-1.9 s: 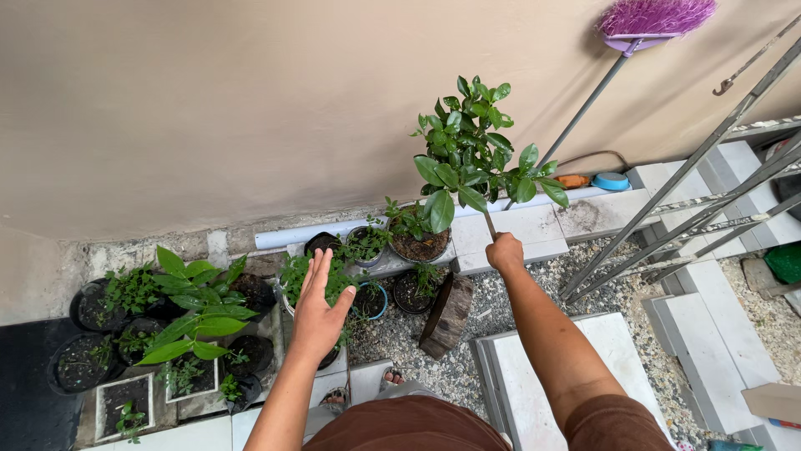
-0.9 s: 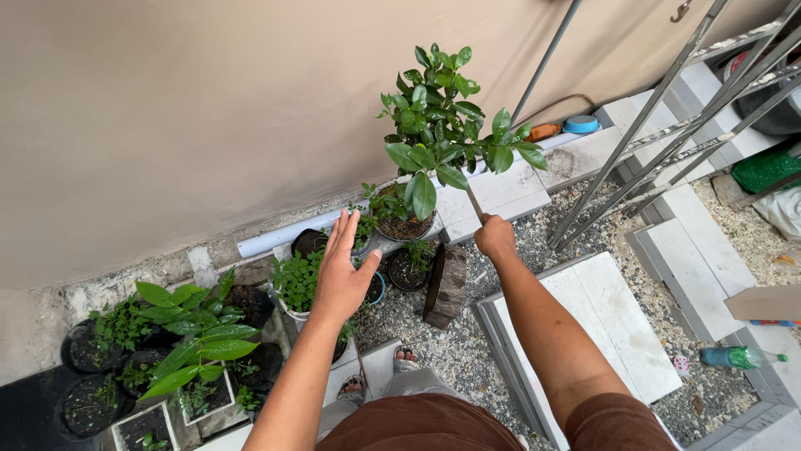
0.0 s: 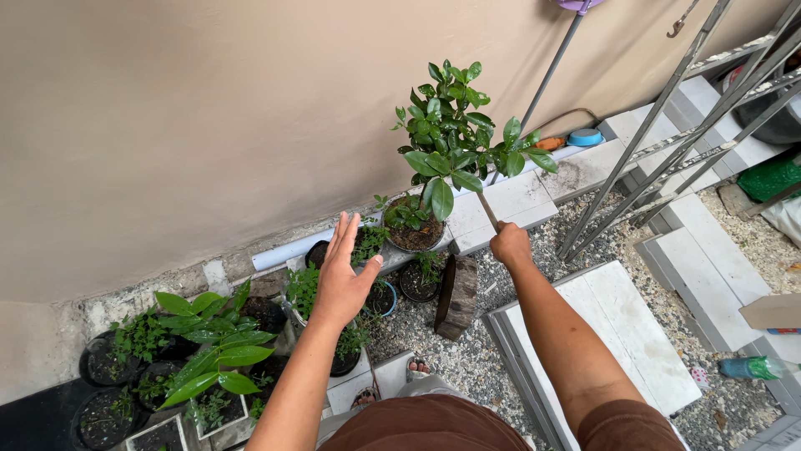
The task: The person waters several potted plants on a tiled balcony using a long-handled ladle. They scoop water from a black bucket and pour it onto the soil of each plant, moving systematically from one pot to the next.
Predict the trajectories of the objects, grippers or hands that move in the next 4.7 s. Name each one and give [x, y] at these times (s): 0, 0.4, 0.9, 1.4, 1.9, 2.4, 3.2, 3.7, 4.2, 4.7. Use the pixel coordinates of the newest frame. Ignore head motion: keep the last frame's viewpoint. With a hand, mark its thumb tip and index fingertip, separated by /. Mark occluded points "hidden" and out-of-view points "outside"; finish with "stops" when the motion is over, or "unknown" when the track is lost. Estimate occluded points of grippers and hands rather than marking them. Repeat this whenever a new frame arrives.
long-handled ladle with white cup: [487, 208] [478, 216] [462, 238] [453, 237] [455, 240] [461, 250] [348, 312] [255, 425] outside outside
left hand: [379, 259]/[355, 213] [373, 264]/[350, 218] [372, 279]/[352, 232] [366, 293]/[345, 246] [368, 294]/[343, 250] [368, 300]/[338, 263] [294, 428]/[247, 413] outside outside outside
right hand: [500, 237]/[498, 224] [500, 256]/[500, 245] [488, 282]/[484, 269] [482, 280]/[475, 262] [487, 284]/[481, 269] [490, 293]/[491, 284] [394, 346]/[391, 344] outside/[304, 446] outside outside

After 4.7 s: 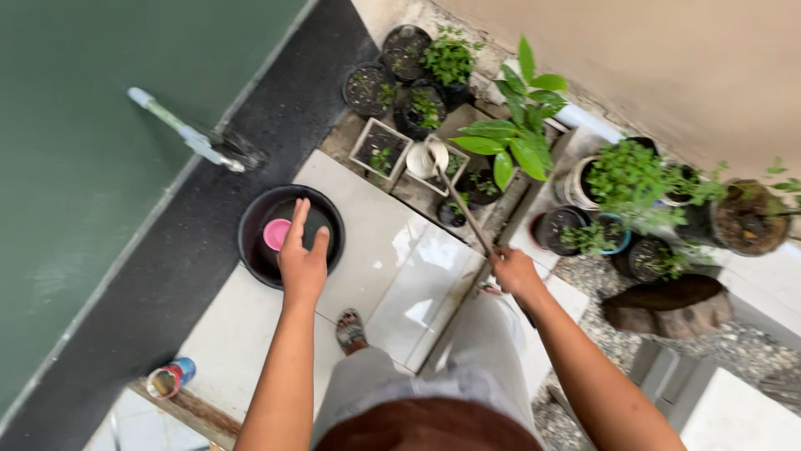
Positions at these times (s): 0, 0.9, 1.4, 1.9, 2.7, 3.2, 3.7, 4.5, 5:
long-handled ladle with white cup: [467, 213] [336, 229] [341, 258] [346, 257] [654, 348] outside outside outside outside
left hand: [325, 232]/[305, 201] [300, 250]/[289, 236] [295, 258]/[294, 249] [323, 244]/[307, 223] [549, 281]/[538, 231] outside outside outside outside
right hand: [494, 258]/[493, 257] [360, 255]/[356, 240] [356, 282]/[356, 276] [369, 302]/[360, 296] [626, 422]/[619, 412] outside outside outside outside

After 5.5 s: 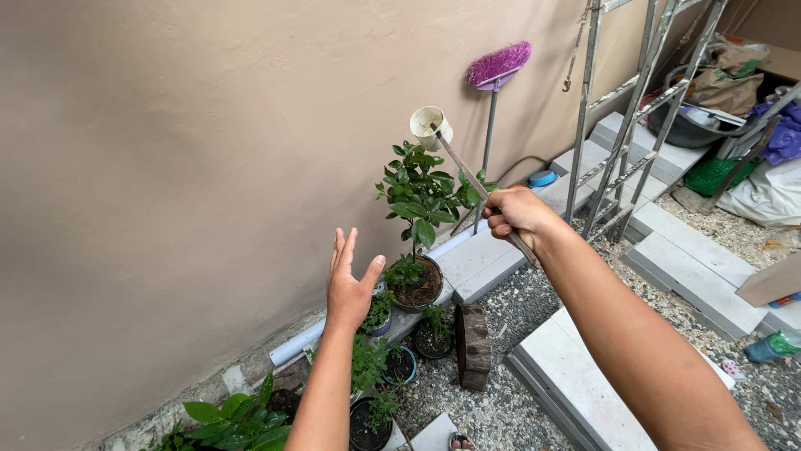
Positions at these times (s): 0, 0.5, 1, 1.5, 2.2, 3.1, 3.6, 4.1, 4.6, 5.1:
long-handled ladle with white cup: [471, 178] [487, 177] [502, 188] [513, 204] [518, 241] [520, 235] [549, 245] [577, 219] [576, 204] [548, 194]
left hand: [382, 258]/[353, 227] [386, 257]/[358, 229] [406, 255]/[378, 224] [417, 257]/[394, 224] [418, 253]/[394, 220] [427, 237]/[402, 200] [415, 236]/[398, 195] [425, 240]/[409, 197] [422, 237]/[404, 195] [405, 250]/[386, 209]
right hand: [488, 202]/[492, 207] [503, 202]/[507, 205] [520, 219]/[522, 222] [537, 236]/[529, 238] [554, 283]/[530, 267] [567, 281]/[542, 270] [603, 291]/[575, 285] [619, 262]/[600, 260] [610, 238]/[595, 234] [579, 225]/[567, 226]

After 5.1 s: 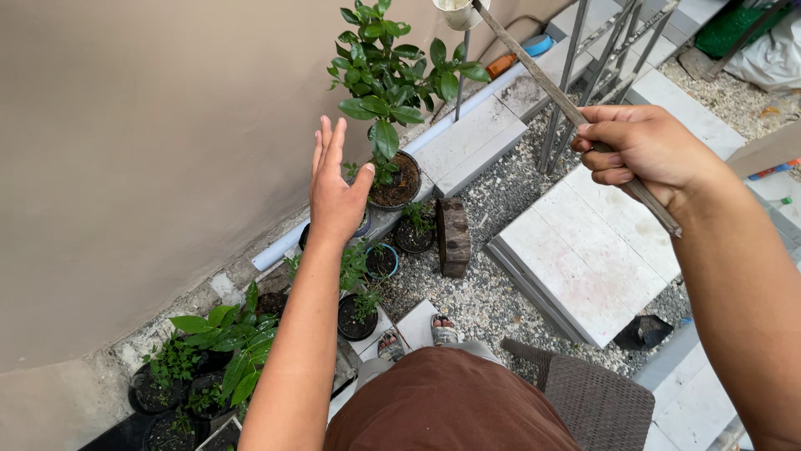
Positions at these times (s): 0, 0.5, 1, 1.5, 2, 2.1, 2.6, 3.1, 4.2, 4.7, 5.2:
long-handled ladle with white cup: [548, 86] [508, 59] [515, 70] [558, 97] [551, 92] [545, 87] [512, 53] [490, 28] [453, 56] [458, 80] [475, 101]
left hand: [369, 168]/[341, 116] [365, 186]/[336, 139] [373, 186]/[345, 140] [372, 171]/[343, 126] [361, 167]/[331, 122] [357, 168]/[326, 125] [337, 180]/[305, 140] [325, 194]/[291, 158] [343, 183]/[304, 143] [346, 181]/[308, 139] [348, 183]/[311, 141]
right hand: [585, 130]/[569, 131] [530, 94]/[525, 96] [547, 110]/[539, 112] [595, 147]/[581, 146] [590, 142]/[568, 137] [583, 134]/[565, 131] [542, 93]/[533, 96] [516, 63]/[508, 65] [489, 95]/[473, 94] [496, 121]/[482, 124] [518, 147]/[502, 150]

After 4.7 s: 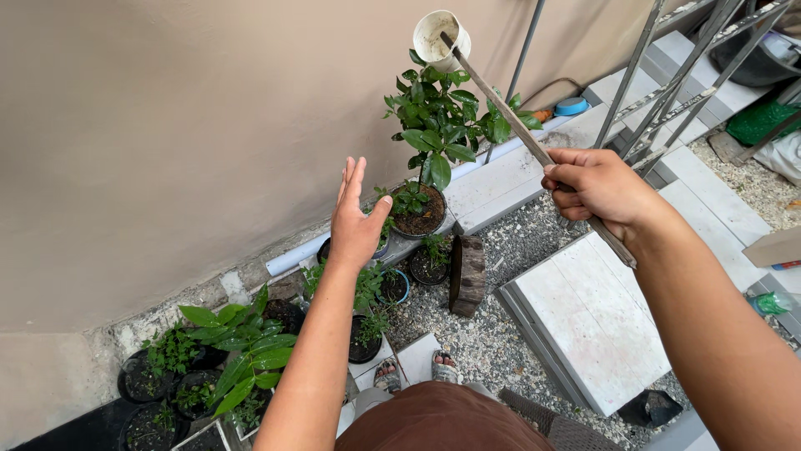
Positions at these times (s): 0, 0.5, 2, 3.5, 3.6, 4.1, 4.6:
long-handled ladle with white cup: [516, 125] [529, 147] [561, 160] [605, 189] [601, 189] [590, 211] [575, 264]
left hand: [389, 200]/[360, 155] [390, 203]/[363, 158] [396, 201]/[372, 157] [409, 197]/[388, 150] [413, 200]/[393, 153] [430, 209]/[413, 159] [426, 220]/[407, 170]
right hand: [546, 169]/[531, 168] [564, 196]/[546, 196] [588, 209]/[575, 210] [633, 241]/[619, 233] [627, 242]/[616, 237] [613, 279]/[598, 262] [593, 331]/[580, 313]

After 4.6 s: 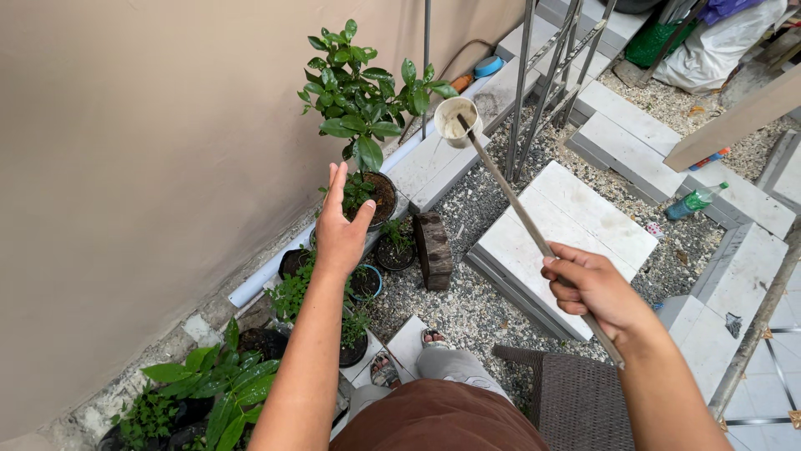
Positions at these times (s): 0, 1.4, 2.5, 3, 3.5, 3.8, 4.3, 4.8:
long-handled ladle with white cup: [518, 209] [424, 205] [402, 184] [398, 186] [383, 178] [376, 182] [377, 196] [378, 201]
left hand: [373, 205]/[341, 161] [325, 255]/[283, 222] [306, 227]/[263, 201] [302, 228]/[261, 203] [299, 236]/[256, 211] [292, 238]/[250, 214] [283, 250]/[237, 227] [287, 263]/[244, 239]
right hand: [548, 264]/[534, 253] [446, 233]/[441, 221] [417, 203]/[416, 192] [414, 206]/[409, 201] [405, 201]/[402, 190] [401, 206]/[398, 195] [405, 222]/[399, 214] [408, 229]/[404, 218]

